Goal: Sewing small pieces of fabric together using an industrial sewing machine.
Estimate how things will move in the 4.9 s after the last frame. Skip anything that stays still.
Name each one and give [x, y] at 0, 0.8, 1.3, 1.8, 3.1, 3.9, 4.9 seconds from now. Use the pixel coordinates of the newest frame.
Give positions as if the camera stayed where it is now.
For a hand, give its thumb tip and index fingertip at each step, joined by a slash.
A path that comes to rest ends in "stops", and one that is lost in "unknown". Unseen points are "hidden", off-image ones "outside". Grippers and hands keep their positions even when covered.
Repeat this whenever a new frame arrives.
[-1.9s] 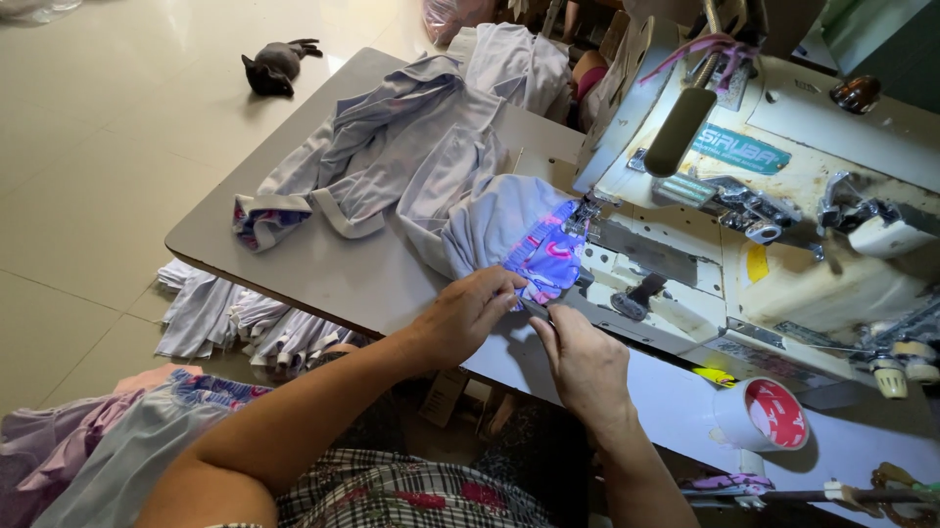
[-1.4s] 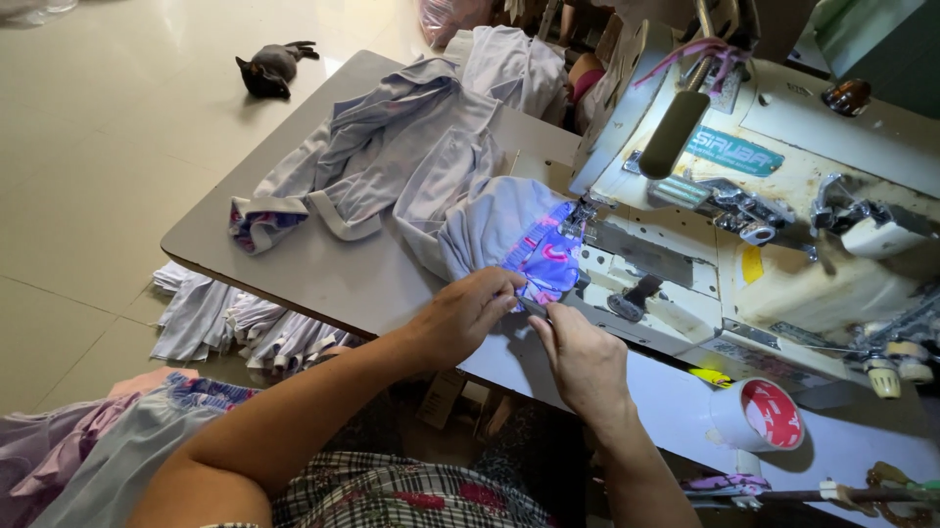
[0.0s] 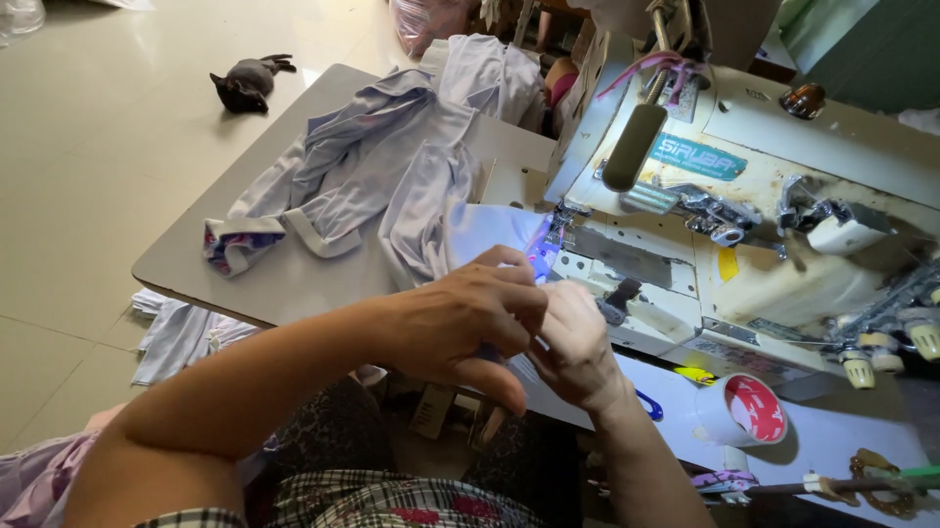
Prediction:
light garment with purple floral waistband: [463, 227] [469, 227] [482, 221] [481, 212] [486, 211] [474, 189] [464, 208]
left hand: [519, 404]/[498, 363] [513, 343]/[541, 281] [526, 256]/[533, 255] [519, 261]/[516, 236] [526, 233]/[530, 220] [525, 260]/[523, 239] [526, 311]/[532, 263]
right hand: [518, 333]/[520, 331] [527, 356]/[545, 352] [527, 299]/[535, 300] [524, 282]/[537, 271] [528, 290]/[531, 284] stops

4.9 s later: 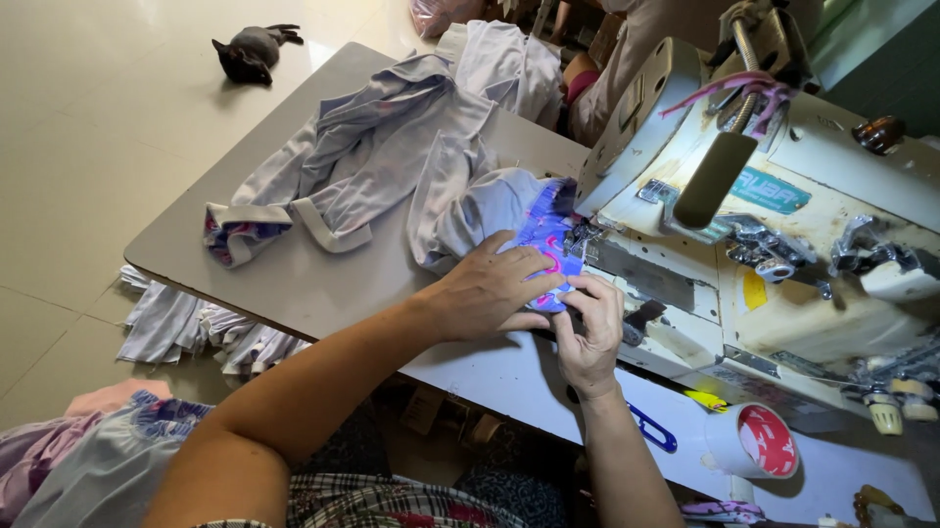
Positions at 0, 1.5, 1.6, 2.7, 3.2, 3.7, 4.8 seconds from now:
light garment with purple floral waistband: [492, 213] [514, 243] [518, 249] [503, 252] [486, 246] [465, 236] [413, 234]
blue thread snips: [648, 425] [648, 425] [648, 425] [648, 425] [626, 415] [632, 373] [600, 402]
left hand: [550, 328]/[560, 278] [595, 278]/[603, 282] [551, 230]/[570, 221] [527, 201]/[536, 199] [542, 313]/[560, 250] [530, 234]/[519, 228] [388, 111]/[383, 124]

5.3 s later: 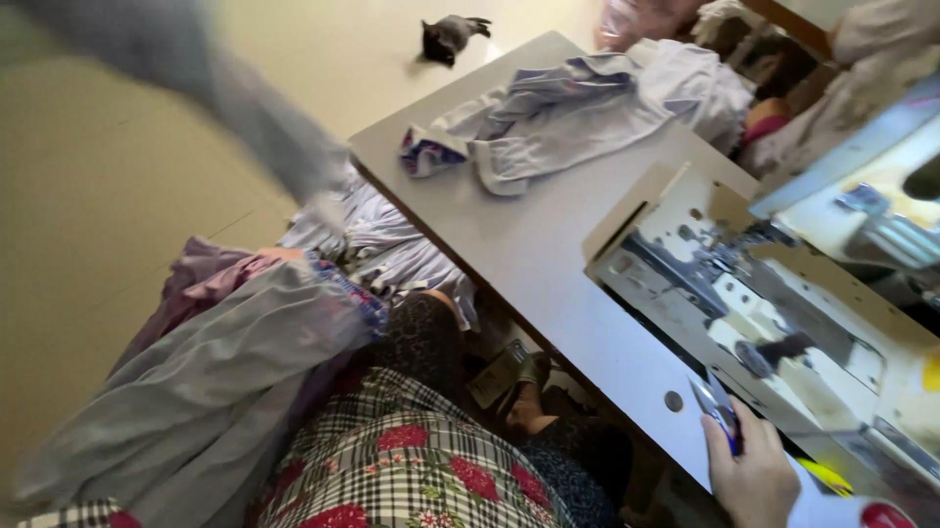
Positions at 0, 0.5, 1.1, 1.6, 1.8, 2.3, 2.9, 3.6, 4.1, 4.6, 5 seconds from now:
light garment with purple floral waistband: hidden hidden [227, 346] [227, 314] stops
light garment with purple floral waistband: [573, 135] [573, 135] [573, 135] [613, 101] [633, 118] [615, 171] [629, 160] [613, 168] [616, 180] [616, 159] [620, 148]
light garment with folded white and floral band: [507, 103] [507, 103] [507, 103] [507, 103] [507, 103] [477, 160] [519, 130] [497, 138] stops
blue thread snips: [721, 414] [728, 418] [721, 423] [725, 432] [721, 423] [736, 456] stops
right hand: [707, 421]/[730, 398] [707, 419]/[729, 400] [708, 424]/[735, 401] [714, 430]/[741, 416] [722, 413]/[741, 404] [591, 294]/[596, 282] [598, 305]/[620, 299] [626, 312]/[634, 301] [674, 316]/[674, 299] [656, 318]/[663, 305] [615, 289]/[622, 276]

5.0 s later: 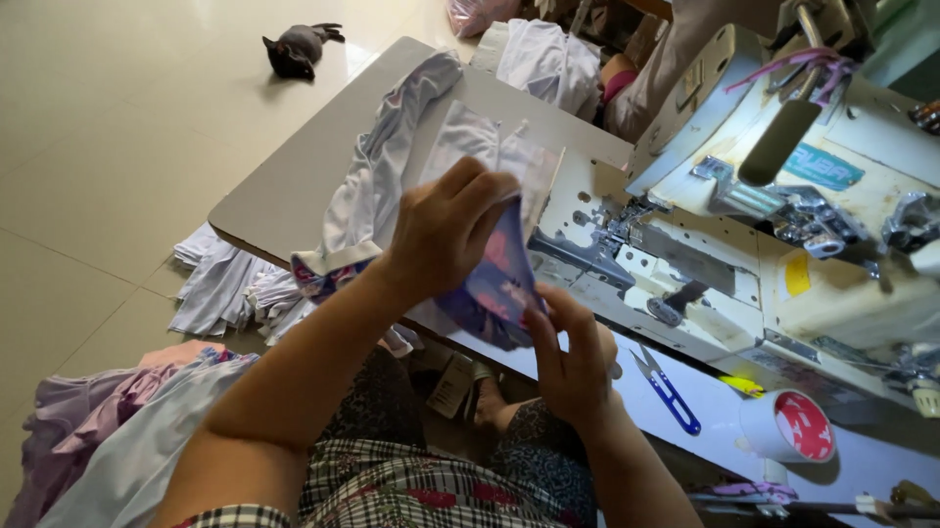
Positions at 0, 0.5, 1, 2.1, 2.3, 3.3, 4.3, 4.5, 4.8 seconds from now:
light garment with purple floral waistband: [492, 220] [490, 208] [506, 215] [513, 187] [509, 186] [513, 171] [500, 192] [496, 205] [517, 221]
left hand: [510, 196]/[515, 196] [603, 217]/[605, 215] [592, 221]/[592, 223] [618, 198]/[619, 194] [619, 194]/[620, 190] [561, 225]/[545, 227] [591, 269]/[568, 279] [600, 333]/[555, 309] [584, 271]/[578, 245]
right hand: [533, 316]/[535, 301] [600, 314]/[586, 284] [601, 306]/[598, 297] [605, 277]/[607, 270] [601, 276]/[607, 268] [594, 275]/[618, 250] [582, 294]/[582, 288] [581, 312]/[590, 316] [583, 316]/[582, 316]

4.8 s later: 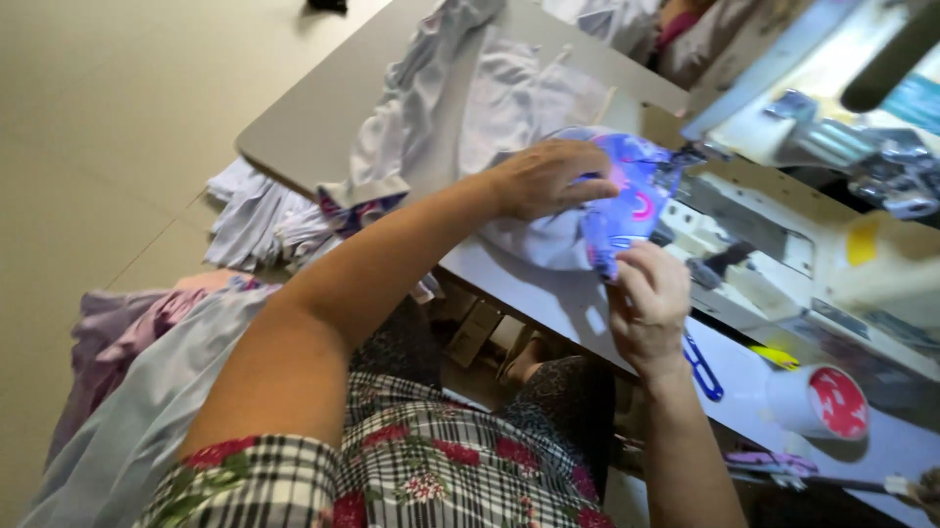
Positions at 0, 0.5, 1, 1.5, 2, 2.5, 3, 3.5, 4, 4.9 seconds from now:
light garment with purple floral waistband: [551, 161] [549, 147] [563, 134] [552, 109] [564, 91] [567, 131] [564, 135] [569, 138] [567, 134] [581, 133]
left hand: [619, 218]/[615, 191] [613, 273]/[638, 231] [633, 230]/[642, 211] [646, 183]/[638, 165] [599, 137]/[584, 154] [624, 261]/[616, 259] [647, 202]/[642, 187] [649, 184]/[646, 183] [639, 188]/[636, 187] [655, 190]/[646, 189]
right hand: [612, 266]/[611, 266] [624, 276]/[631, 274] [633, 238]/[639, 237] [633, 213]/[652, 202] [634, 200]/[647, 174] [613, 254]/[615, 250] [619, 265]/[631, 264] [619, 259]/[632, 257] [615, 256]/[613, 256] [620, 268]/[614, 268]

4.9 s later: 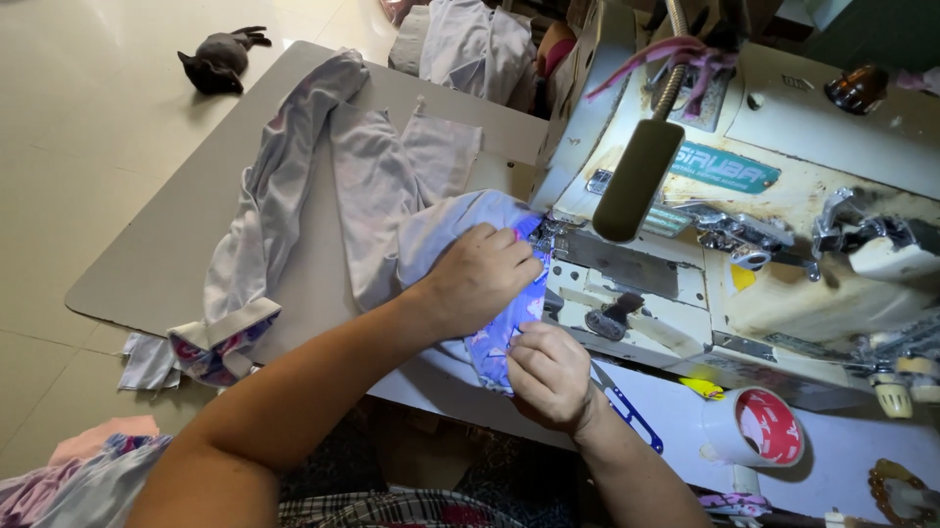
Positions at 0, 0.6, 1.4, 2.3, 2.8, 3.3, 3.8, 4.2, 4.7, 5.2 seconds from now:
light garment with purple floral waistband: [433, 227] [422, 225] [429, 225] [414, 218] [414, 216] [413, 219] [412, 209] [413, 205] [413, 207] [415, 275]
left hand: [527, 266]/[519, 267] [530, 289]/[541, 257] [543, 217]/[536, 195] [522, 193]/[538, 183] [519, 198]/[531, 183] [526, 195]/[537, 185] [529, 192]/[542, 186] [533, 178]/[536, 182] [488, 205]/[516, 204] [369, 240]/[361, 252]
right hand: [502, 368]/[499, 365] [514, 357]/[512, 346] [519, 352]/[514, 349] [509, 345]/[506, 337] [507, 348]/[508, 341] [505, 348]/[514, 337] [504, 341]/[509, 335] [503, 334]/[509, 322] [507, 309]/[515, 296] [470, 329]/[467, 307]

